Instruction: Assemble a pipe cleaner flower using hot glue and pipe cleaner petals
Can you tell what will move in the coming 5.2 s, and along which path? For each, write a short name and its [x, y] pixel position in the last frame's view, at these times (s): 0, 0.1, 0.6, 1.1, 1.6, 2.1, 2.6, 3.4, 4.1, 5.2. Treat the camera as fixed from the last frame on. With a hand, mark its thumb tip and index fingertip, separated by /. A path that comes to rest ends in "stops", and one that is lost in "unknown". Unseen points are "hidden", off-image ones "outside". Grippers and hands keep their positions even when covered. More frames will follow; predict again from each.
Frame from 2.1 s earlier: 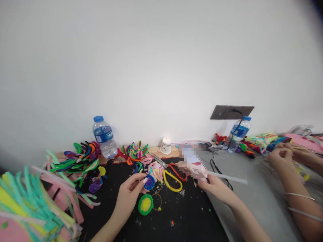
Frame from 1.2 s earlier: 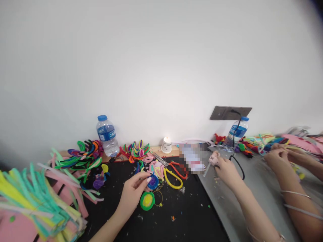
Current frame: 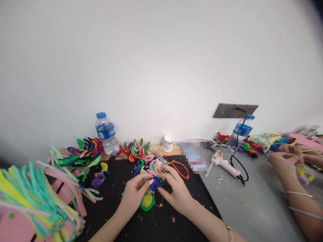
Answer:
blue and purple pipe cleaner disc: [156, 183] [156, 182] [157, 185] [158, 185] [157, 186] [158, 187] [158, 187] [158, 186] [158, 187] [147, 173]
left hand: [152, 180]/[154, 178] [153, 180]/[154, 177] [154, 182]/[155, 177] [154, 183]/[156, 181] [156, 184]/[158, 182] [156, 185]/[159, 183] [156, 188]/[159, 183] [156, 184]/[156, 182] [157, 186]/[156, 183] [146, 174]/[143, 171]
right hand: [160, 187]/[156, 176] [161, 187]/[157, 174] [158, 183]/[160, 185] [160, 183]/[160, 185] [161, 183]/[161, 186] [162, 185]/[160, 187] [162, 184]/[160, 186] [160, 184]/[161, 191] [161, 185]/[163, 191] [166, 175]/[163, 174]

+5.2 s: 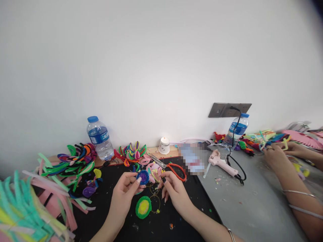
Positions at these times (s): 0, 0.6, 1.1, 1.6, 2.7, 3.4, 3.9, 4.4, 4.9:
blue and purple pipe cleaner disc: [143, 177] [153, 191] [154, 193] [154, 195] stops
left hand: [142, 179]/[138, 176] [153, 191]/[149, 195] [154, 193]/[149, 196] [154, 194]/[148, 197] stops
right hand: [162, 179]/[160, 178] [157, 189]/[157, 193] [158, 192]/[158, 197] [158, 192]/[159, 199] stops

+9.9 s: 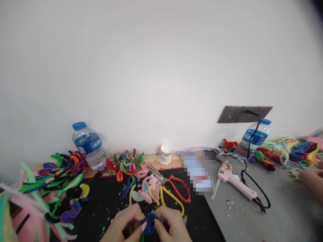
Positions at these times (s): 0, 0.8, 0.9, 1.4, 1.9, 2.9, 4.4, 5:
blue and purple pipe cleaner disc: [150, 225] [152, 217] [152, 217] [152, 217] [154, 215] [153, 216] [155, 212] [151, 204]
left hand: [146, 220]/[143, 227] [140, 214]/[145, 205] [137, 211]/[144, 205] [134, 203]/[135, 198] [127, 197]/[131, 192] [145, 225]/[148, 223] [135, 201]/[131, 213] [121, 190]/[120, 194]
right hand: [152, 218]/[153, 228] [155, 213]/[158, 222] [155, 213]/[158, 222] [155, 213]/[158, 221] [157, 212]/[160, 221] [157, 212]/[160, 221] [158, 210]/[160, 217] [153, 206]/[150, 207]

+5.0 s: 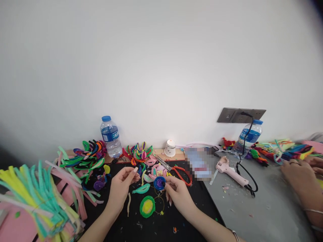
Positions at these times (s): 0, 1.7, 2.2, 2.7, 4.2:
blue and purple pipe cleaner disc: [160, 183] [150, 168] stops
long pink pipe cleaner: hidden hidden [64, 177] [100, 167] [157, 184]
left hand: [138, 169]/[136, 172] [141, 169]/[142, 165] [143, 178]/[147, 173] unknown
right hand: [162, 183]/[159, 185] [101, 180]/[96, 181] [71, 205]/[68, 205] [136, 172]/[126, 174] [163, 174]/[163, 176]

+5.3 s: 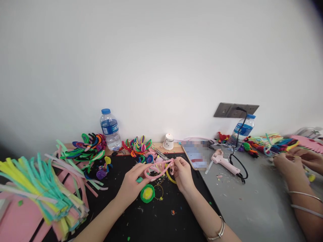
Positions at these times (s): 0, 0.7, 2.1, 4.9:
long pink pipe cleaner: [158, 169] [151, 166] [143, 172] [133, 176]
left hand: [149, 175]/[154, 167] [143, 162]/[141, 164] [131, 155]/[132, 161] [135, 156]/[139, 164]
right hand: [174, 157]/[175, 163] [167, 161]/[169, 166] [155, 176]/[159, 179] [172, 161]/[178, 169]

